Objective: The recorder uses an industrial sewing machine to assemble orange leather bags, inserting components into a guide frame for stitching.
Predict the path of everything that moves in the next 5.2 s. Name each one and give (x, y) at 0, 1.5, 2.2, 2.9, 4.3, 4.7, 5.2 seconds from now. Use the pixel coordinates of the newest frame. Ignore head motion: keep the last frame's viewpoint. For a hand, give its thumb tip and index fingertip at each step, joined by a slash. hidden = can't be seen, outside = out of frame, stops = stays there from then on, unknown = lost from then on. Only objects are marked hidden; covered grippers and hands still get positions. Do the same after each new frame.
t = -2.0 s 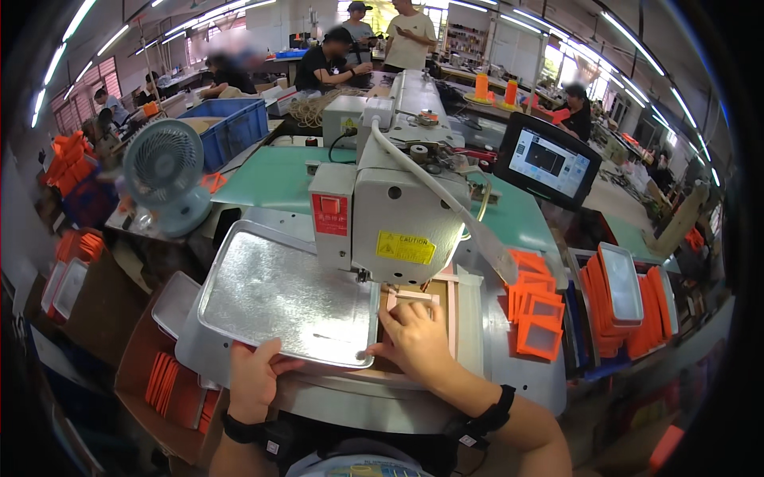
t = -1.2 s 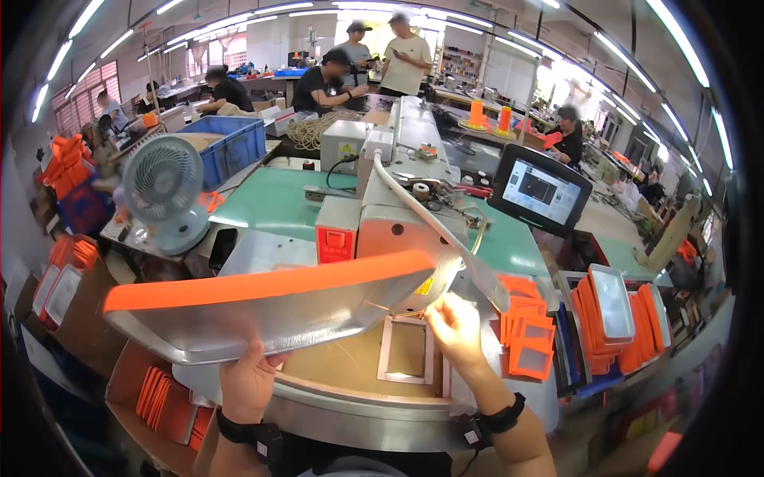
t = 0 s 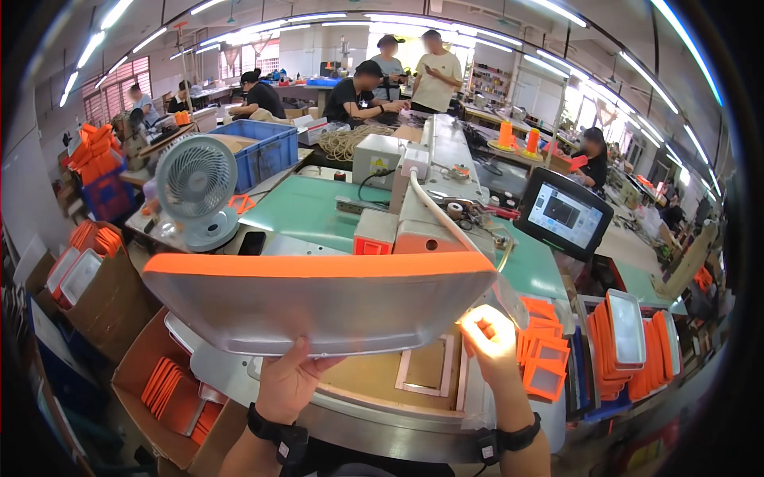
orange first-aid bag shell with silver lining: (320, 303) (221, 289) (223, 291) (223, 293) (224, 297) (215, 296) (216, 292)
left hand: (299, 337)/(302, 309) (269, 289)/(312, 275) (278, 306)/(316, 287) (277, 309)/(315, 289) (282, 310)/(320, 288) (267, 300)/(311, 285) (270, 303)/(307, 283)
right hand: (462, 325)/(463, 331) (373, 440)/(361, 433) (375, 437)/(365, 433) (376, 438)/(366, 433) (374, 440)/(364, 434) (364, 446)/(357, 434) (406, 386)/(404, 376)

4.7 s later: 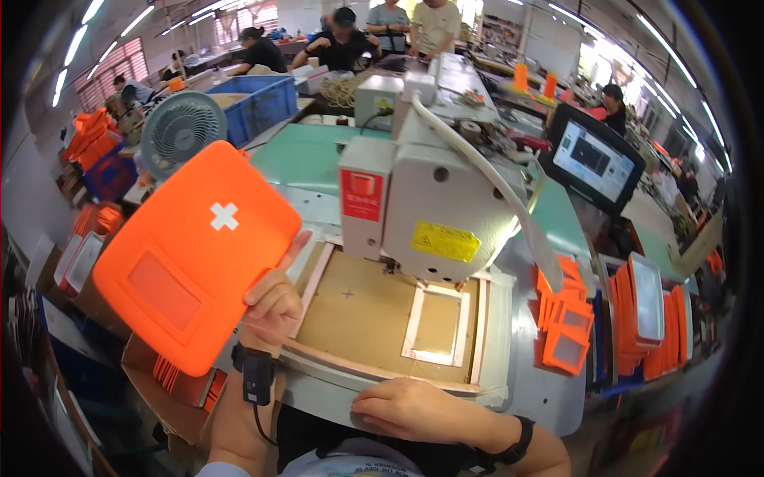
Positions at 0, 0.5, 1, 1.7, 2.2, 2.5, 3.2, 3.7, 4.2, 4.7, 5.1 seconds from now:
left hand: (255, 256)/(305, 236) (257, 260)/(302, 234) (254, 259)/(297, 233) (259, 258)/(299, 234) (264, 258)/(305, 233) (259, 255)/(301, 234) (254, 251)/(295, 232) (256, 250)/(299, 235) (261, 251)/(309, 236) (260, 251)/(304, 236) (272, 253)/(316, 234)
right hand: (366, 422)/(360, 408) (415, 354)/(413, 342) (577, 249)/(595, 214) (596, 218)/(609, 188) (547, 307)/(545, 294) (495, 333)/(490, 329) (479, 342)/(477, 334) (424, 284)/(432, 278) (432, 273)/(435, 275) (436, 276)/(439, 278) (444, 286)/(441, 276)

